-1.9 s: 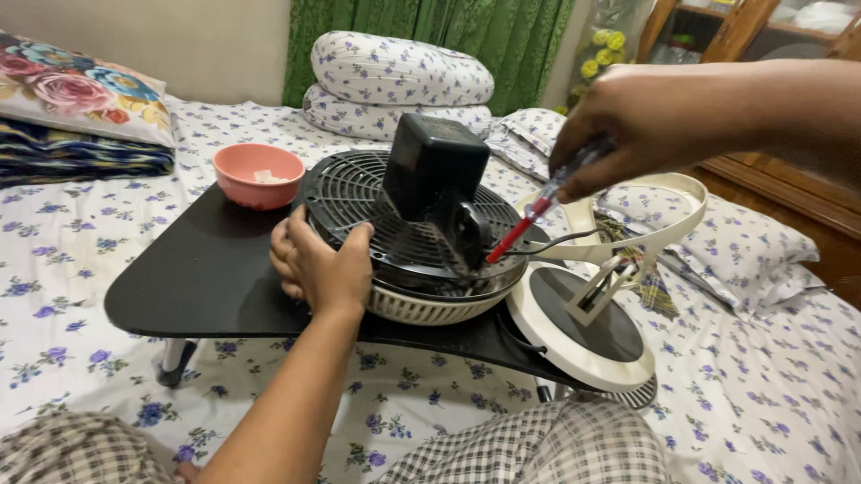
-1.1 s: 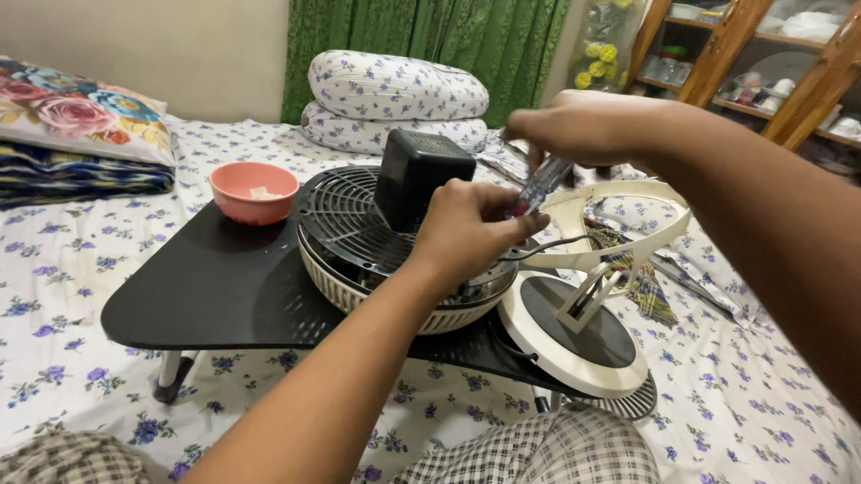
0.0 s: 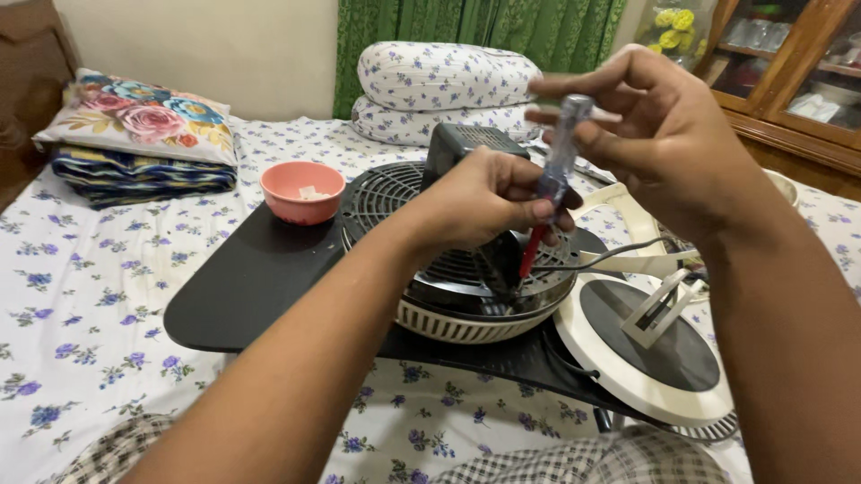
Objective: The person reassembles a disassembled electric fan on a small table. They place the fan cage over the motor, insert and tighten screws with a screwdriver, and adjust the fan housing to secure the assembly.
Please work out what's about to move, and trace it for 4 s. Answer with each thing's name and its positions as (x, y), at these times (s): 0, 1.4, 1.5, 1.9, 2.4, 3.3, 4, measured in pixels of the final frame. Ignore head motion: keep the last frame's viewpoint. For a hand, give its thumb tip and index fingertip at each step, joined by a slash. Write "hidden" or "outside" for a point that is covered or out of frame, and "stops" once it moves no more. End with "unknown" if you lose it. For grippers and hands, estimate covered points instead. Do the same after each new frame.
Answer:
screwdriver with clear handle and red shaft: (550, 195) (555, 190) (552, 192) (640, 187) (606, 222) (569, 221) (554, 199)
left hand: (553, 210)/(566, 203) (563, 208)/(564, 192) (556, 207)/(569, 199) (529, 292)/(532, 218) (508, 314)/(532, 224) (507, 316)/(533, 227) (554, 226)/(547, 208)
right hand: (577, 136)/(582, 94) (550, 157)/(579, 91) (540, 155)/(571, 92) (717, 97)/(703, 102) (762, 110)/(685, 164) (689, 90)/(621, 138) (607, 98)/(571, 101)

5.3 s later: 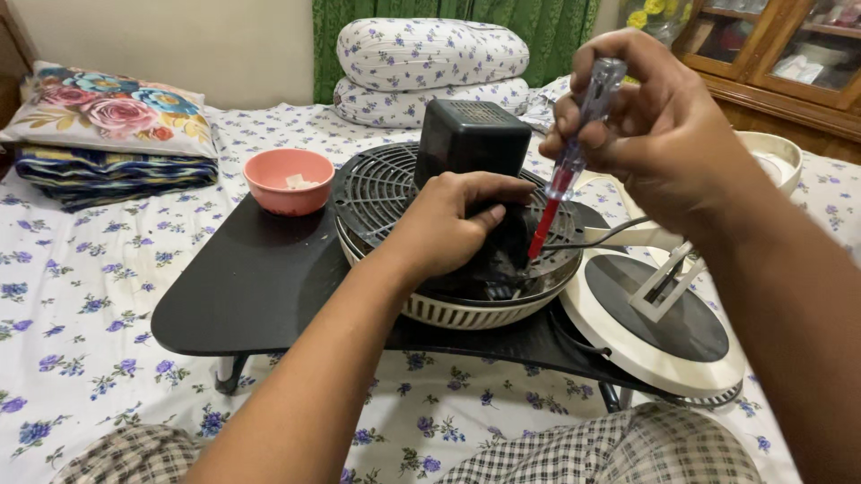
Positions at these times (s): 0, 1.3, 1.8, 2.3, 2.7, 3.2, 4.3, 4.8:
screwdriver with clear handle and red shaft: (562, 177) (579, 178) (577, 181) (574, 183) (571, 184) (560, 184) (569, 189) (278, 233)
left hand: (501, 215)/(528, 189) (494, 217)/(529, 190) (495, 218)/(530, 190) (497, 217)/(530, 189) (537, 214)/(539, 178) (555, 206)/(560, 191) (560, 200)/(581, 196) (281, 223)/(289, 236)
right hand: (571, 141)/(580, 79) (606, 130)/(599, 82) (605, 139)/(595, 89) (597, 139)/(591, 94) (586, 144)/(587, 93) (568, 144)/(569, 89) (577, 109)/(595, 74) (656, 118)/(668, 92)

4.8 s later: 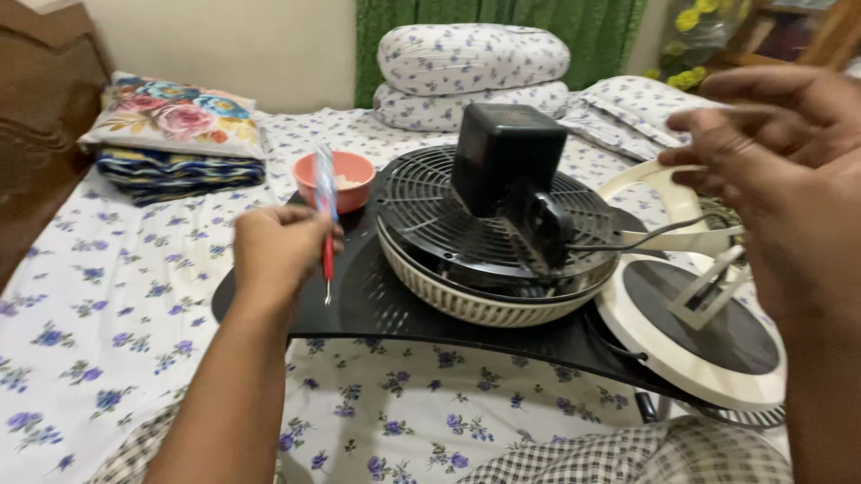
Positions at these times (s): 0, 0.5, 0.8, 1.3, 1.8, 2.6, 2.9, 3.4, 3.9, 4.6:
screwdriver with clear handle and red shaft: (327, 222) (349, 250) hidden hidden hidden (415, 263) stops
cream fan housing ring with arched handle: (659, 208) (659, 208) (659, 208) (736, 136) (692, 123) (522, 196) (525, 192) (520, 192) (517, 190) (512, 189)
left hand: (330, 212)/(337, 225) (342, 256)/(330, 243) (397, 187)/(361, 192) (432, 211)/(389, 195) (437, 201)/(391, 187) (412, 190)/(388, 189) (411, 193)/(383, 195) (408, 201)/(380, 202) (409, 193)/(380, 196) (405, 190)/(382, 194)
right hand: (707, 106)/(722, 80) (739, 164)/(762, 146) outside (791, 167)/(819, 141) (638, 246)/(660, 168) (692, 185)/(701, 174) (626, 202)/(624, 219) (626, 204)/(622, 199) (620, 210)/(622, 202) (618, 211)/(622, 205)

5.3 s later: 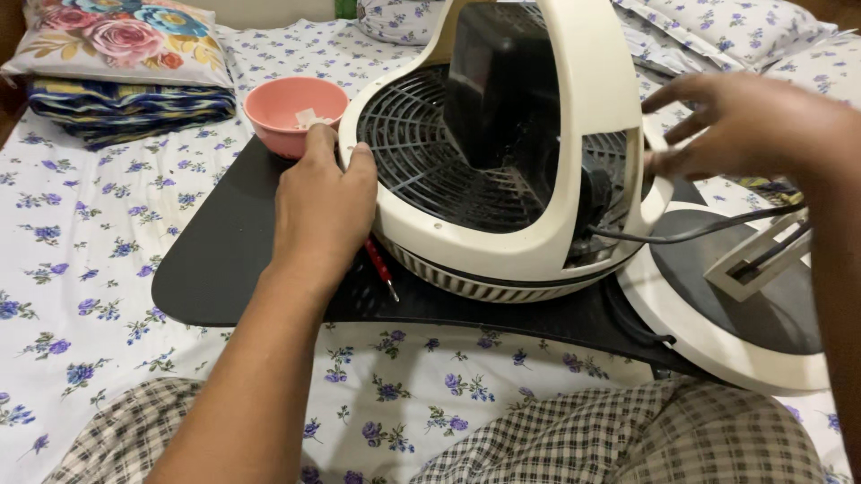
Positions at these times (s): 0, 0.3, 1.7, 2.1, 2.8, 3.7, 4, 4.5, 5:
cream fan housing ring with arched handle: (509, 134) (500, 134) (504, 145) (511, 150) (505, 129) (513, 133) (493, 145) stops
pink plastic bowl: (296, 114) (296, 114) (296, 114) (296, 114) (296, 114) (296, 114) (280, 106) (249, 120) (254, 136)
left hand: (361, 144)/(341, 144) (355, 141)/(335, 138) (424, 168)/(348, 105) (333, 119)/(330, 66) (345, 118)/(339, 76) (283, 114)/(228, 110) (268, 122)/(269, 145) (252, 127)/(254, 163) (241, 135)/(254, 171)
right hand: (653, 163)/(656, 106) (644, 170)/(669, 130) (532, 62)/outside (530, 67)/outside (552, 61)/outside outside/(568, 11) (353, 9)/outside (285, 144)/(275, 125) (279, 149)/(264, 146)

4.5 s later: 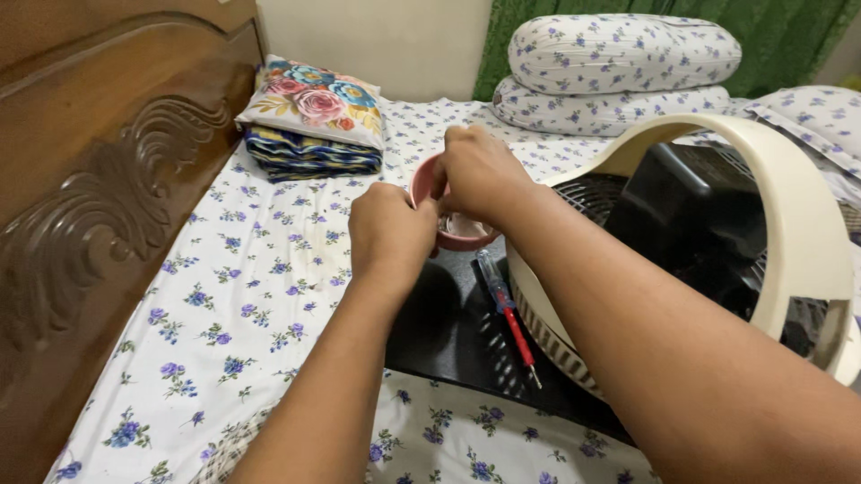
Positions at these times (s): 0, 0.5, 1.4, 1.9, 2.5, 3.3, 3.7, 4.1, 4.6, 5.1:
cream fan housing ring with arched handle: (686, 262) (686, 262) (686, 262) (686, 262) (689, 255) (687, 256) (696, 252) (709, 250) (703, 251) (719, 259)
fan body with black motor and round grille: (673, 269) (673, 269) (673, 269) (673, 269) (659, 269) (658, 269) (652, 263) (663, 263) (645, 265) (652, 267)
round cream and grey fan base: outside outside outside outside outside outside outside (850, 328) outside outside
pink plastic bowl: (455, 204) (451, 217) (458, 196) (463, 187) stops
left hand: (431, 199)/(424, 227) (424, 205)/(424, 235) (433, 197)/(423, 202) (500, 179)/(454, 205) (525, 216)/(516, 239) (532, 233)/(465, 249) (582, 246)/(518, 190) (584, 245)/(521, 193) (565, 231)/(503, 180) (507, 217)/(489, 190)
right hand: (445, 212)/(441, 195) (442, 216)/(427, 211) (629, 79)/(635, 60) outside outside/(856, 224) outside outside outside outside outside

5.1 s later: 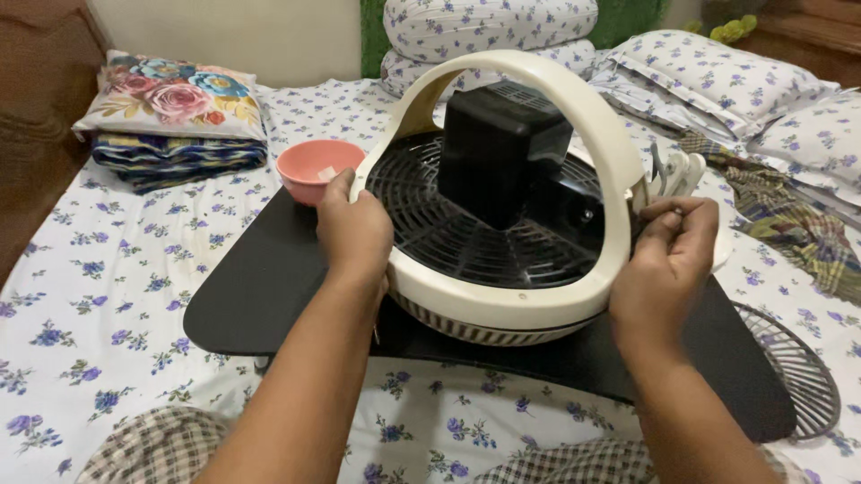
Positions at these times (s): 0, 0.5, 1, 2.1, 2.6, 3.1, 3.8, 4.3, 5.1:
cream fan housing ring with arched handle: (498, 191) (490, 192) (481, 195) (499, 175) (496, 174) (500, 170) (496, 175) (498, 172) (497, 179)
small metal screw: (677, 211) (669, 220) hidden (557, 291) (558, 293) (547, 294) stops
left hand: (364, 191)/(347, 168) (360, 188)/(358, 167) (517, 314)/(486, 265) (519, 296)/(491, 260) (514, 301)/(490, 264) (513, 307)/(492, 268) (516, 290)/(488, 245) (519, 290)/(490, 248) (444, 216)/(357, 202)
right hand: (667, 209)/(655, 211) (662, 217)/(647, 228) (715, 195)/(701, 188) (574, 277)/(575, 265) (580, 283)/(580, 273) (564, 301)/(563, 289) (566, 316)/(558, 297) (565, 303)/(552, 288) (561, 301)/(557, 282)

